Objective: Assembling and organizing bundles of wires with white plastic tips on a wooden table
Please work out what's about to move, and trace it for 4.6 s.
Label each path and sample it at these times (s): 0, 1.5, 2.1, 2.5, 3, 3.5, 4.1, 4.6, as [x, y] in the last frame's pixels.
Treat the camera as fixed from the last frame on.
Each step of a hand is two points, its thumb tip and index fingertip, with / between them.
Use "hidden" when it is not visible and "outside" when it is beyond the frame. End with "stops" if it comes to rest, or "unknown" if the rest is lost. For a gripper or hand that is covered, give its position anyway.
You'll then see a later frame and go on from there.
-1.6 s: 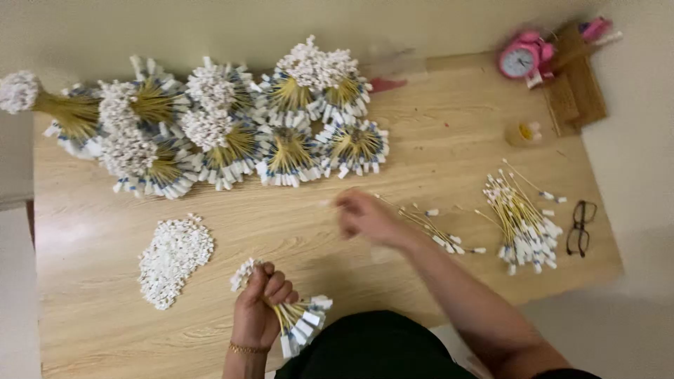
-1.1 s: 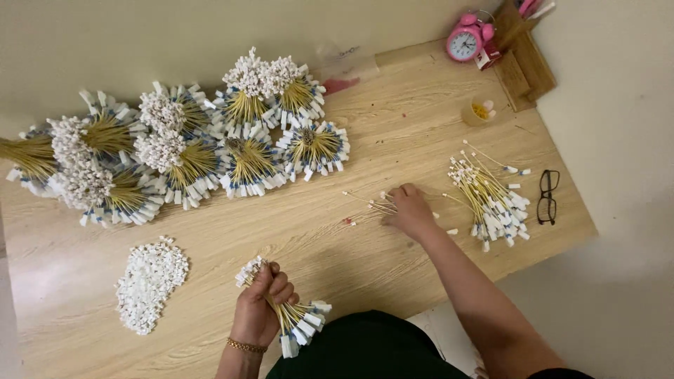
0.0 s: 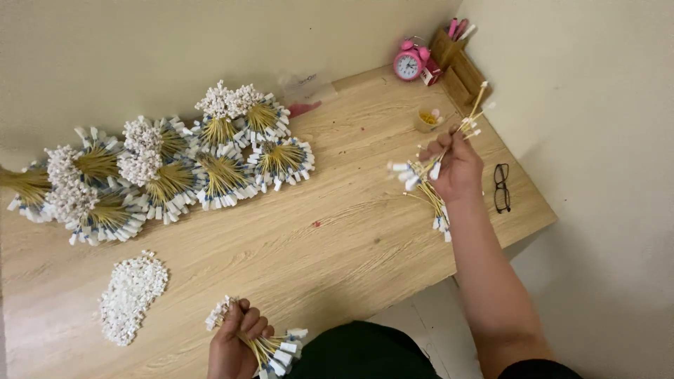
large bundle of yellow wires with white tips: [253, 339] [266, 303] [269, 274] [317, 231] [304, 233] [305, 252] [280, 277] [285, 288]
small bunch of white-tipped wires: [442, 149] [390, 186] [384, 191] [344, 194] [326, 203] hidden hidden hidden
left hand: [234, 303]/[246, 306] [259, 266]/[264, 275] [272, 240]/[280, 245] [344, 223]/[336, 209] [327, 232]/[320, 228] [315, 226]/[330, 231] [276, 240]/[284, 249] [286, 253]/[296, 259]
right hand: [452, 133]/[450, 131] [388, 180]/[384, 177] [387, 181]/[376, 184] [335, 190]/[320, 187] [315, 202]/[302, 188] [336, 180]/[330, 148] [410, 193]/[426, 192] [395, 195]/[400, 197]

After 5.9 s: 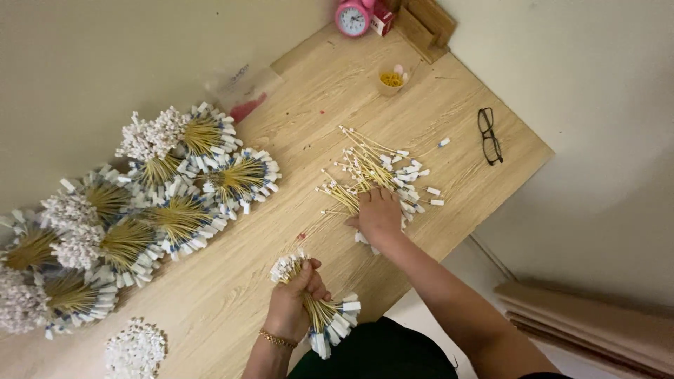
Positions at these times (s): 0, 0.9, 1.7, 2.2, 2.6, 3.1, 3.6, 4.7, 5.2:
large bundle of yellow wires with white tips: [311, 300] [302, 307] [304, 311] [299, 315] [303, 314] [225, 286] [250, 273] [244, 267] [258, 253]
small bunch of white-tipped wires: [358, 211] [388, 166] [399, 158] [363, 205] [356, 202] [339, 216] [321, 230] [314, 237] [314, 223]
left hand: [307, 262]/[318, 267] [297, 270]/[309, 274] [300, 273]/[310, 277] [296, 277]/[306, 280] [298, 277]/[308, 281] [227, 239]/[247, 247] [270, 240]/[272, 263] [268, 226]/[271, 255] [272, 222]/[277, 224]
right hand: [342, 222]/[365, 197] [389, 154]/[381, 161] [398, 147]/[384, 138] [361, 193]/[355, 189] [353, 194]/[346, 195] [332, 210]/[321, 218] [325, 232]/[306, 221] [307, 242]/[295, 231] [301, 215]/[295, 216]

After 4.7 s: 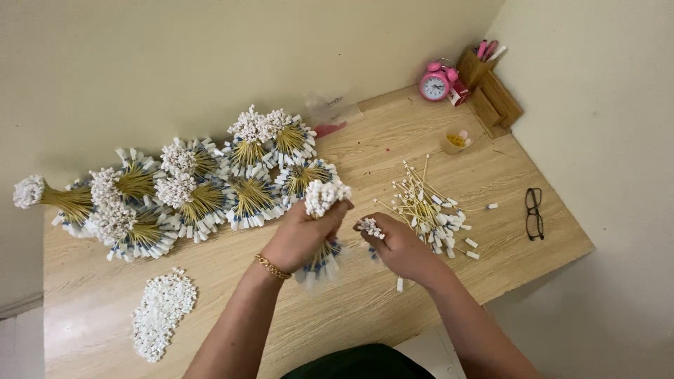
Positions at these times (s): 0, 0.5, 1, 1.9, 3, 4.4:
large bundle of yellow wires with white tips: [321, 232] [324, 231] [351, 245] [363, 305] [320, 293] [315, 276]
small bunch of white-tipped wires: [372, 235] [374, 225] [378, 222] hidden hidden hidden
left hand: [351, 206]/[344, 229] [346, 209]/[345, 215] [366, 246]/[362, 203] [371, 270]/[374, 272] [320, 258]/[323, 265] [319, 242]/[323, 250]
right hand: [366, 236]/[357, 225] [367, 213]/[359, 215] [362, 217]/[349, 205] [360, 253]/[327, 247] [409, 217]/[432, 212] [422, 201]/[414, 212]

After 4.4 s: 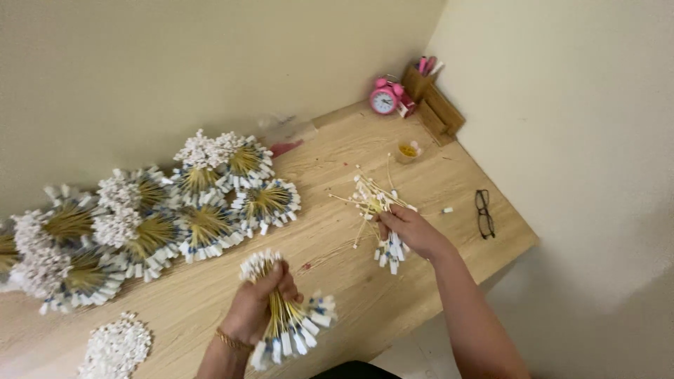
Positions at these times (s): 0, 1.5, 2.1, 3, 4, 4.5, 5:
large bundle of yellow wires with white tips: [279, 302] [273, 255] [298, 258] [308, 252] [239, 298] [249, 292] [255, 307]
small bunch of white-tipped wires: [383, 221] [352, 244] [327, 238] [322, 231] hidden hidden hidden
left hand: [280, 266]/[286, 274] [291, 222]/[290, 236] [320, 226]/[314, 237] [330, 239]/[327, 225] [216, 264]/[231, 260] [232, 263]/[246, 260] [240, 274]/[255, 274]
right hand: [381, 213]/[374, 225] [342, 245]/[355, 254] [314, 248]/[324, 249] [319, 232]/[317, 197] [407, 184]/[405, 181] [397, 177]/[403, 179] [406, 185]/[396, 174]

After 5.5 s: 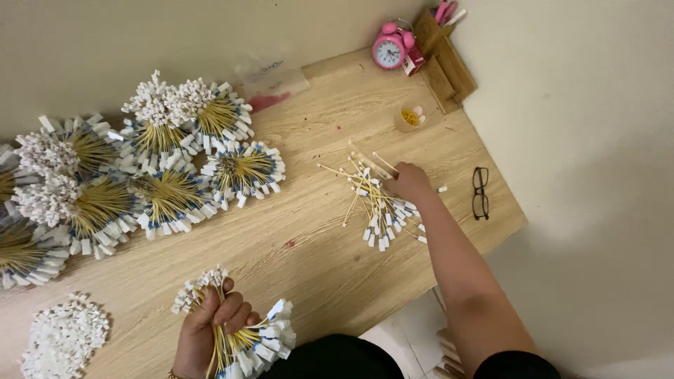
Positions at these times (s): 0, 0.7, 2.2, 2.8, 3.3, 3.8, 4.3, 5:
large bundle of yellow wires with white tips: [229, 327] [221, 329] [225, 315] [236, 321] [221, 310] [226, 315] [229, 304] [239, 294]
small bunch of white-tipped wires: [392, 172] [392, 147] [399, 155] [425, 162] [390, 187] [346, 224] [335, 226] [308, 234]
left hand: [212, 287]/[229, 288] [202, 293]/[223, 291] [210, 284]/[229, 278] [222, 286]/[242, 283] [211, 274]/[233, 268] [223, 269]/[244, 266] [237, 262]/[251, 263] [260, 246]/[255, 268]
right hand: [385, 183]/[395, 182] [390, 157]/[392, 153] [392, 173]/[397, 162] [423, 175]/[425, 171] [383, 181]/[376, 189] [340, 219]/[334, 220] [331, 214]/[319, 220] [319, 246]/[307, 240]

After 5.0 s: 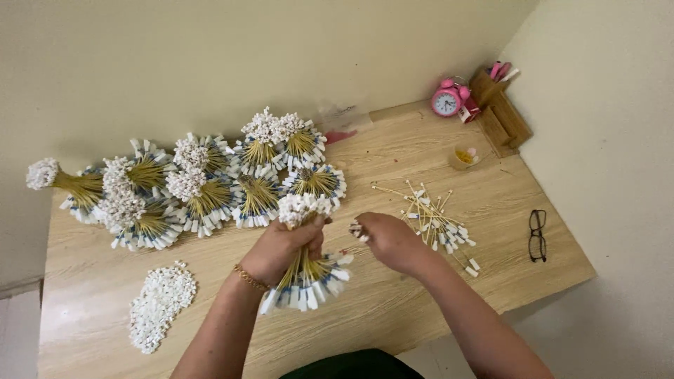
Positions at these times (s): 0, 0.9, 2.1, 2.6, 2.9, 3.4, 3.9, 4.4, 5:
large bundle of yellow wires with white tips: [304, 253] [294, 255] [320, 264] [317, 260] [336, 301] [334, 316] [337, 322] [336, 319] [301, 253]
small bunch of white-tipped wires: [361, 231] [362, 219] [342, 235] hidden hidden hidden hidden hidden hidden
left hand: [325, 219]/[319, 235] [314, 219]/[313, 243] [340, 254]/[340, 235] [330, 234]/[334, 238] [344, 265]/[347, 277] [343, 295]/[350, 291] [357, 302]/[357, 304] [349, 295]/[355, 302] [291, 219]/[302, 227]
right hand: [369, 242]/[360, 236] [364, 230]/[360, 232] [330, 245]/[335, 201] [329, 232]/[318, 201] [315, 238]/[296, 239] [329, 276]/[316, 262] [330, 275]/[312, 265] [312, 266]/[303, 266] [320, 291]/[322, 270]

